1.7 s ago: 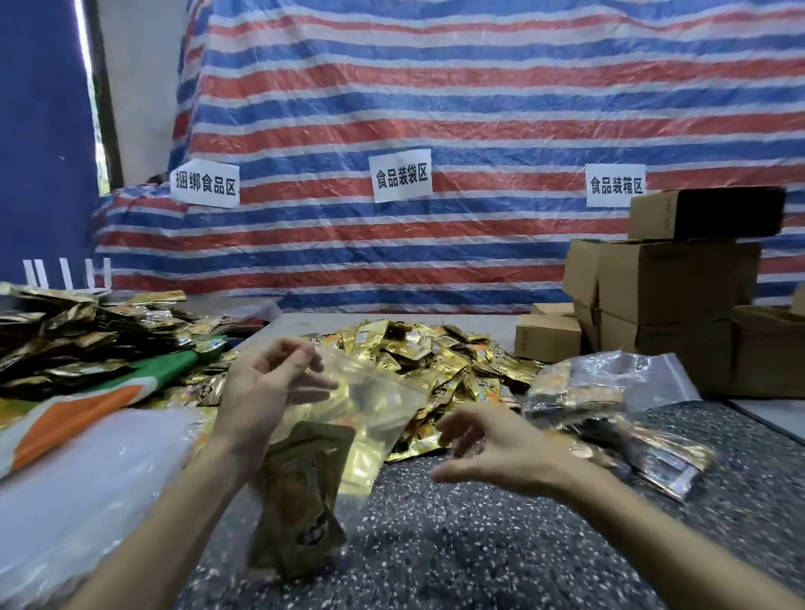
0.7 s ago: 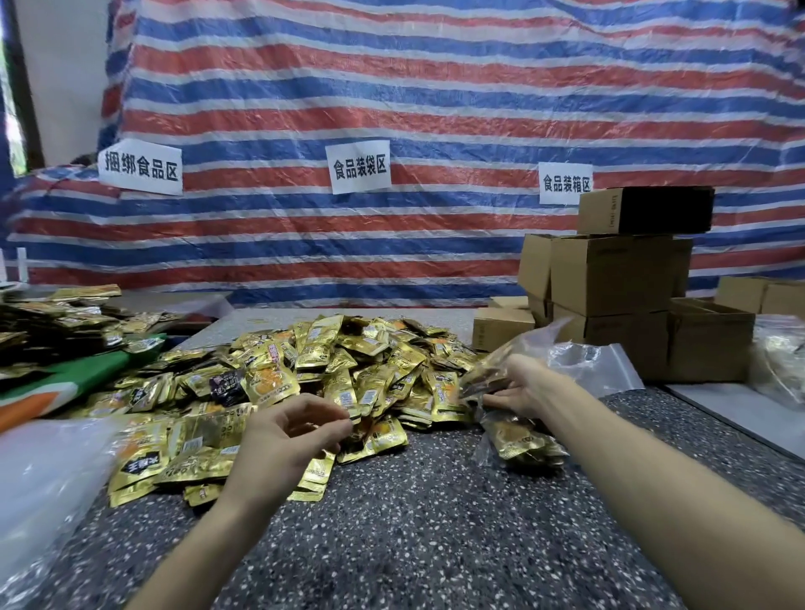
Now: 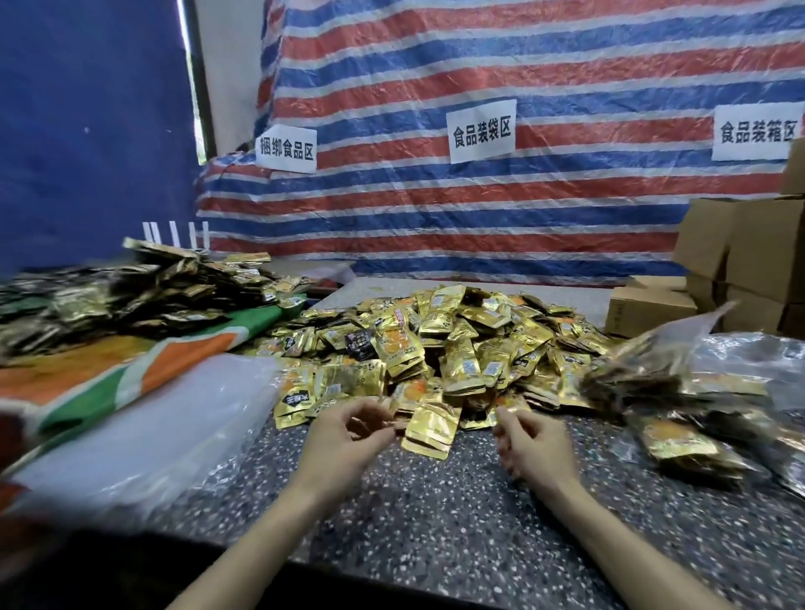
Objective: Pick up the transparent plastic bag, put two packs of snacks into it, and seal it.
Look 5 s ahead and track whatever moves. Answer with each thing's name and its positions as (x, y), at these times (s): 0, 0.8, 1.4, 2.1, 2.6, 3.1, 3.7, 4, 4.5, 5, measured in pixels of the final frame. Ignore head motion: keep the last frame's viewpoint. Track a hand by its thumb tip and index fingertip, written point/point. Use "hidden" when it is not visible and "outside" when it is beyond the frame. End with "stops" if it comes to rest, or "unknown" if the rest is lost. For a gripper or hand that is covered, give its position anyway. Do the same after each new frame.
clear zip bag: hidden (175, 430) (465, 411) (458, 442) (476, 433) (448, 443) (447, 445) (453, 456) (444, 472) (446, 428)
gold snack pack: hidden hidden hidden hidden hidden (515, 404) (547, 425) (548, 345) (497, 406) (486, 371)
left hand: (389, 430)/(389, 422) (220, 395)/(202, 424) (499, 439)/(508, 439) (472, 413)/(479, 451) (441, 415)/(446, 436) (462, 410)/(461, 432) (471, 414)/(466, 436) (482, 424)/(465, 446) (464, 402)/(472, 431) (449, 323)/(460, 353)
right hand: (497, 411)/(492, 438) (502, 416)/(498, 443) (523, 394)/(521, 435) (486, 433)/(489, 443) (536, 408)/(534, 428) (497, 406)/(533, 419) (549, 411)/(553, 411) (559, 324)/(551, 337) (482, 378)/(491, 385) (518, 382)/(496, 339)

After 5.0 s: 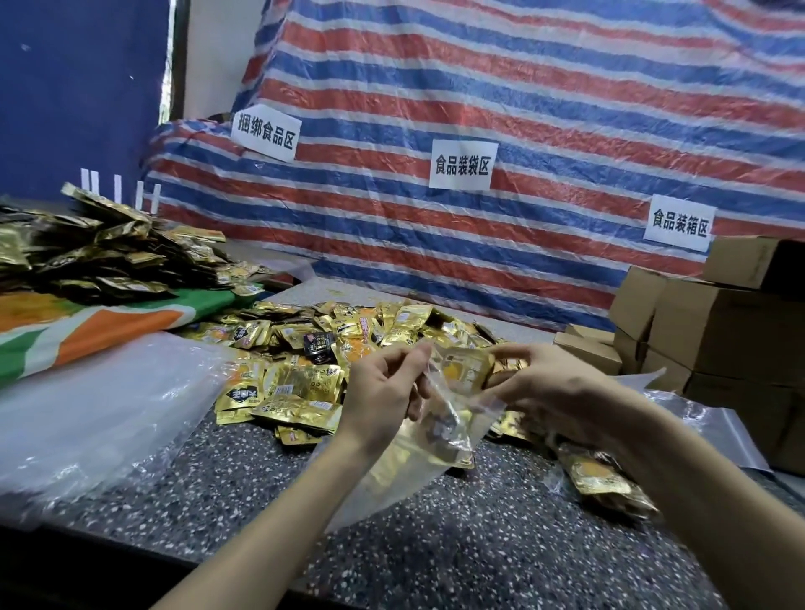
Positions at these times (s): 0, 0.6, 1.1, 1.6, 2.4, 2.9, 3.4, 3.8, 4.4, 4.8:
clear zip bag: (409, 447) (427, 422) (428, 426) (440, 435) (435, 473) (437, 478) (425, 487) (434, 480) (446, 470) (436, 464)
gold snack pack: (453, 396) (415, 486) (420, 480) (428, 490) (433, 524) (428, 529) (422, 540) (451, 537) (478, 523) (466, 516)
gold snack pack: hidden hidden hidden (522, 348) (478, 356) (474, 406) (463, 407) (450, 409) (448, 401) (420, 387)
left hand: (427, 346)/(433, 376) (418, 327)/(424, 362) (406, 340)/(413, 374) (422, 336)/(433, 372) (455, 326)/(465, 370) (459, 339)/(476, 368) (465, 337)/(479, 367) (442, 331)/(465, 359) (379, 342)/(391, 350) (450, 435)/(449, 405)
right hand: (483, 411)/(465, 367) (474, 387)/(476, 393) (453, 418)/(454, 421) (522, 341)/(524, 349) (469, 359)/(476, 356) (481, 371)/(481, 405) (480, 374)/(473, 401) (456, 373)/(453, 393) (480, 390)/(503, 386) (462, 387)/(480, 366)

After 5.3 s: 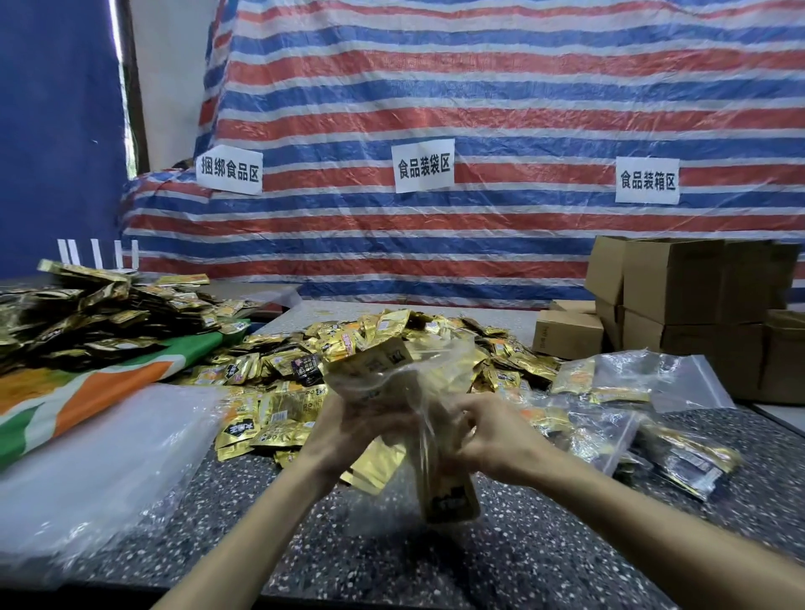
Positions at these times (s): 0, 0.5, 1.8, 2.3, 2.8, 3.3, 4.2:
clear zip bag: (409, 440) (416, 448) (445, 436) (447, 435) (440, 449) (451, 439) (503, 435)
gold snack pack: (447, 472) (442, 492) (475, 490) (476, 488) (473, 490) (478, 492) (484, 489)
gold snack pack: (384, 390) (406, 422) (410, 467) (416, 470) (414, 474) (420, 477) (428, 473)
left hand: (420, 420)/(407, 392) (421, 415)/(410, 383) (362, 348)/(365, 355) (374, 350)/(378, 354) (379, 351)/(383, 361) (384, 353)/(396, 371) (394, 344)/(407, 358)
right hand: (443, 459)/(439, 445) (435, 468)/(432, 437) (502, 353)/(498, 357) (424, 340)/(431, 320) (376, 350)/(384, 356) (407, 360)/(415, 365) (511, 373)/(512, 376)

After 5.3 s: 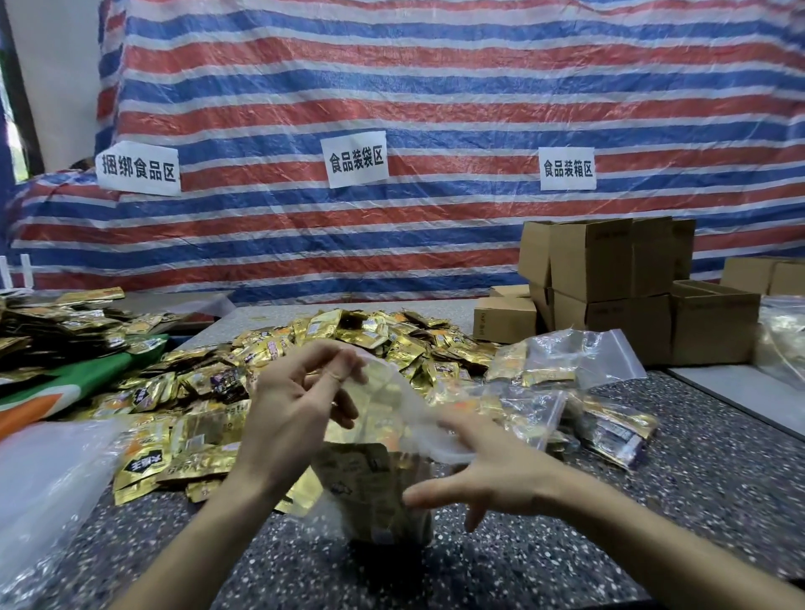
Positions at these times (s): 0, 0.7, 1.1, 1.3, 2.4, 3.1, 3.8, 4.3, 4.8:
clear zip bag: (375, 453) (503, 307) (502, 359) stops
clear zip bag: hidden hidden hidden hidden outside (333, 422) (327, 470) (335, 472) (340, 491)
left hand: (351, 354)/(366, 369) (388, 421)/(393, 409) (376, 439)/(384, 431) (348, 448)/(356, 448) (35, 533)/(6, 538) (363, 463)/(360, 449) (338, 455)/(341, 470) (350, 476)/(329, 495) (336, 463)/(320, 494)
right hand: (405, 492)/(403, 422) (502, 309)/(501, 304) (467, 358)/(454, 369) (424, 380)/(414, 389) (357, 463)/(347, 465) (377, 415)/(354, 444) (338, 460)/(337, 481) (346, 473)/(347, 477) (367, 447)/(368, 467)

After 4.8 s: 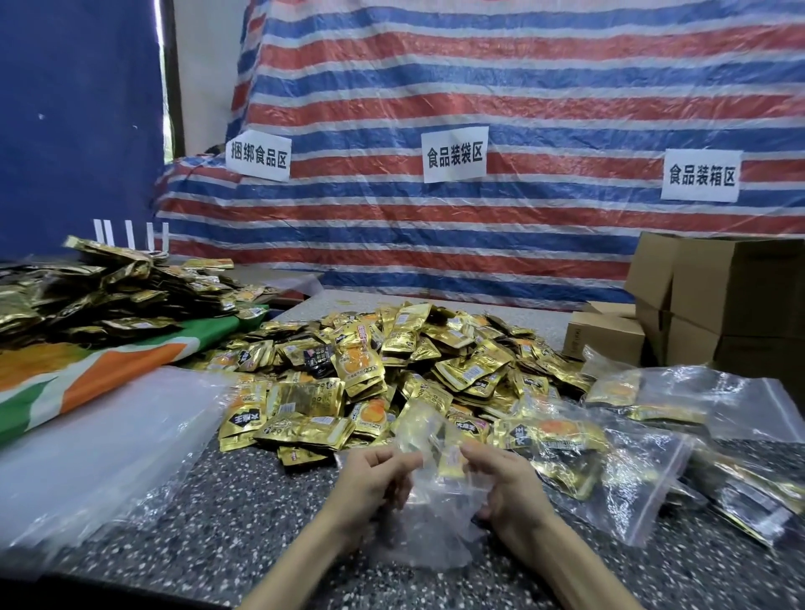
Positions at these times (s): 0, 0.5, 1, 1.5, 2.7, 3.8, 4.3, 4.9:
clear zip bag: (425, 491) (380, 458) (359, 476) (363, 478) (375, 515) (487, 441) (488, 441) (474, 457)
gold snack pack: (468, 434) (468, 434) (465, 437) (491, 377) (396, 503) (507, 476) (509, 480) (483, 493)
gold snack pack: (373, 469) (373, 469) (373, 469) (373, 469) hidden (384, 462) (359, 410) (438, 350)
left hand: (426, 462)/(408, 490) (379, 368)/(362, 415) (391, 391)/(369, 446) (387, 390)/(358, 435) (393, 387)/(388, 441) (407, 464)/(368, 453) (354, 408)/(337, 370) (427, 350)/(427, 319)
right hand: (455, 451)/(451, 472) (484, 336)/(464, 391) (443, 448)/(468, 469) (507, 379)/(506, 393) (445, 469)/(448, 466) (507, 347)/(504, 359) (506, 346)/(504, 360) (477, 344)/(481, 353)

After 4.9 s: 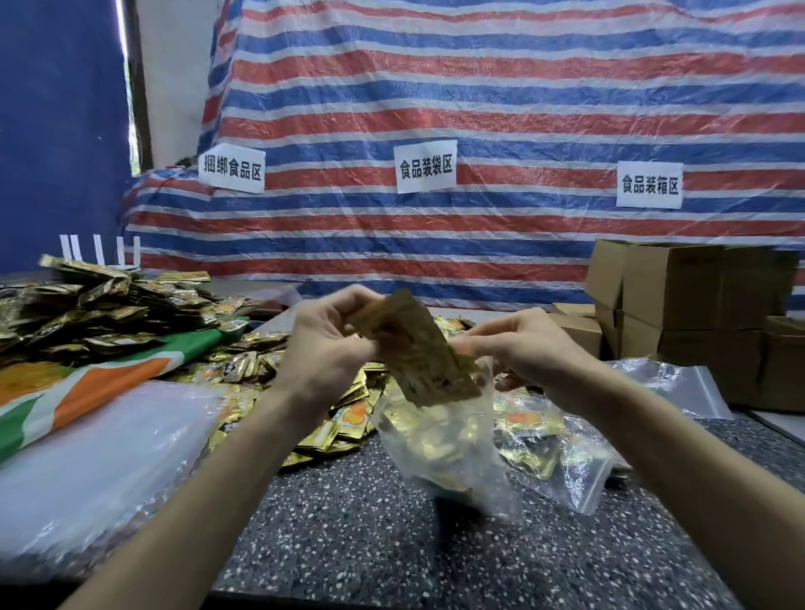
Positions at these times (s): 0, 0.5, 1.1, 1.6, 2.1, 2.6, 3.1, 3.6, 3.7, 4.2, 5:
clear zip bag: (447, 440) (445, 440) (437, 437) (439, 442) (437, 428) (439, 468) (428, 431) (424, 445) (425, 444) (425, 446) (432, 434)
gold snack pack: (453, 465) (442, 478) (434, 475) (441, 480) (442, 479) (443, 519) (431, 484) stops
gold snack pack: (413, 350) (445, 440) (440, 440) (444, 445) (448, 438) (447, 468) (443, 441) (433, 441) (434, 442) (434, 445) (442, 441)
left hand: (404, 350)/(402, 324) (468, 408)/(456, 403) (412, 401)/(436, 386) (420, 405)/(413, 396) (378, 369)/(381, 367) (369, 359)/(373, 359) (375, 351)/(373, 362) (391, 346)/(386, 356) (394, 345)/(388, 351) (388, 356)/(381, 370) (380, 348)/(377, 360)
right hand: (446, 344)/(450, 352) (447, 350)/(447, 356) (453, 364)/(456, 344) (455, 413)/(472, 441) (502, 371)/(492, 361) (518, 370)/(519, 369) (504, 366)/(495, 349) (388, 353)/(389, 357) (390, 353)/(389, 355) (407, 362)/(409, 364) (496, 372)/(498, 377)

